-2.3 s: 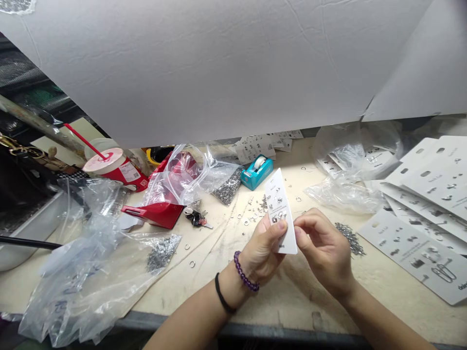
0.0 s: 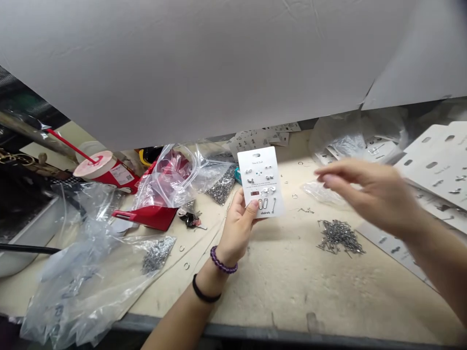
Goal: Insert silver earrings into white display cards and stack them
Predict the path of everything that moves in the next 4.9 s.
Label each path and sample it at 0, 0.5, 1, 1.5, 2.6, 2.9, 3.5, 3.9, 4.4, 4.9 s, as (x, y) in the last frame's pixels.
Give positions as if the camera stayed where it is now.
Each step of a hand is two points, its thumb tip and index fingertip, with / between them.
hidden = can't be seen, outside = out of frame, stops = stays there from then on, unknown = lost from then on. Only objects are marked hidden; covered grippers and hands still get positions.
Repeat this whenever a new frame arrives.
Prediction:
white earring display card: (260, 183) (259, 179) (254, 181) (255, 182) (252, 192) (246, 190) (254, 199) (254, 204) (268, 216) (271, 217)
left hand: (261, 198)/(257, 186) (255, 194)/(254, 183) (249, 194)/(252, 189) (250, 196)/(255, 191) (261, 208)/(261, 201) (263, 213)/(263, 202) (263, 215)/(263, 207) (263, 218)/(262, 211) (276, 223)/(272, 216) (281, 231)/(276, 220)
right hand: (324, 182)/(313, 179) (348, 182)/(344, 181) (331, 189)/(326, 188) (336, 186)/(331, 184) (338, 186)/(340, 196) (343, 188)/(341, 199) (341, 187)/(341, 191) (350, 181)/(349, 185) (288, 225)/(282, 229) (286, 228)/(280, 232)

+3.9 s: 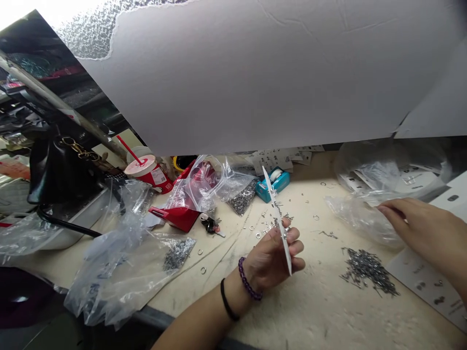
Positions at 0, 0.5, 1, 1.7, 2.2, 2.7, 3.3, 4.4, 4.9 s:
white earring display card: (279, 218) (292, 231) (294, 233) (297, 236) (295, 238) (304, 240) (305, 243) (317, 234) (335, 286)
left hand: (287, 233)/(285, 226) (299, 240)/(295, 232) (305, 248)/(299, 237) (306, 248)/(301, 243) (304, 248)/(300, 246) (310, 255)/(308, 243) (313, 257)/(310, 245) (313, 244)/(313, 237) (304, 232)/(310, 222)
right hand: (381, 208)/(378, 211) (312, 243)/(306, 247) (310, 247)/(304, 249) (311, 252)/(305, 251) (313, 252)/(306, 250) (315, 253)/(310, 250) (316, 257)/(309, 254) (321, 246)/(318, 256) (332, 239)/(328, 245)

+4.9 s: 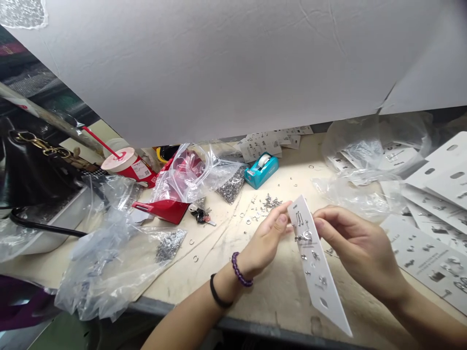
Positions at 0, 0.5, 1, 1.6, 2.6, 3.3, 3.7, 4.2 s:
white earring display card: (316, 262) (293, 249) (285, 249) (287, 252) (298, 264) (296, 258) (299, 258) (306, 261)
left hand: (288, 215)/(295, 205) (287, 216)/(293, 222) (293, 225)/(294, 224) (291, 224)/(295, 224) (297, 232)/(300, 237) (298, 230)/(296, 247) (300, 231)/(298, 247) (298, 229)/(300, 236)
right hand: (314, 220)/(309, 225) (309, 230)/(302, 230) (353, 195)/(344, 191) (365, 182)/(366, 192) (311, 231)/(300, 229) (311, 234)/(299, 230) (311, 236)/(300, 233) (310, 234)/(303, 236)

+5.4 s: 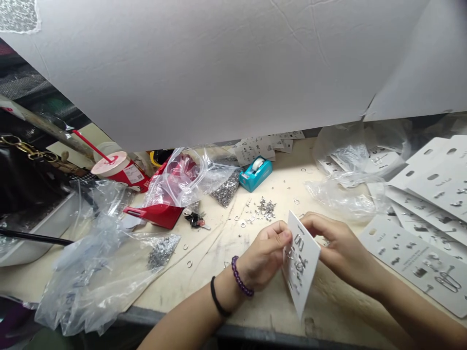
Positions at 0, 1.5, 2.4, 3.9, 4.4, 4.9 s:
white earring display card: (301, 262) (287, 189) (287, 195) (323, 262) (290, 196) (367, 186)
left hand: (292, 232)/(290, 240) (278, 218)/(277, 208) (279, 218)/(278, 202) (282, 244)/(281, 248) (286, 224)/(277, 214) (287, 241)/(294, 221)
right hand: (299, 233)/(296, 239) (311, 206)/(302, 202) (300, 217)/(291, 207) (307, 248)/(306, 229) (290, 224)/(289, 209) unknown

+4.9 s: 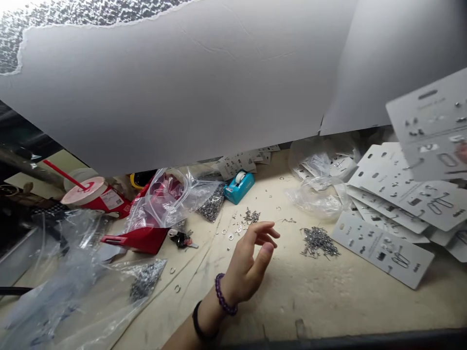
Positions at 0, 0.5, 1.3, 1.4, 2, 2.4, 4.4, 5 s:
white earring display card: (326, 185) (392, 160) stops
left hand: (269, 246)/(273, 226) (270, 246)/(275, 230) (274, 289)/(272, 254) (282, 311)/(285, 274) (286, 317)/(288, 274) (285, 316)/(287, 274) (252, 273)/(258, 262) (233, 182)/(233, 174)

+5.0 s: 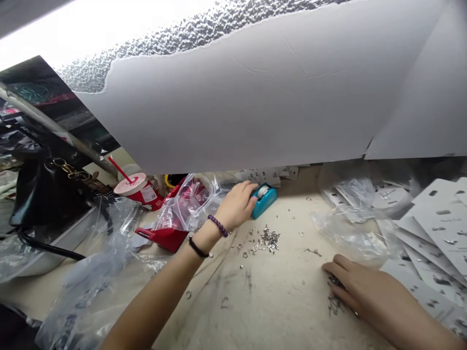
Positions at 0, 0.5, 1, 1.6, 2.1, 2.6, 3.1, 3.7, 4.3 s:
white earring display card: hidden hidden (286, 199) (304, 252) (297, 238) (288, 219) (284, 216) (290, 228) (283, 224)
left hand: (255, 197)/(256, 187) (261, 177)/(260, 173) (269, 190)/(274, 190) (272, 248)/(283, 251) (271, 241)/(278, 237) (279, 238)/(279, 237) (275, 233)/(276, 231) (282, 246)/(284, 244) (275, 244)/(276, 241)

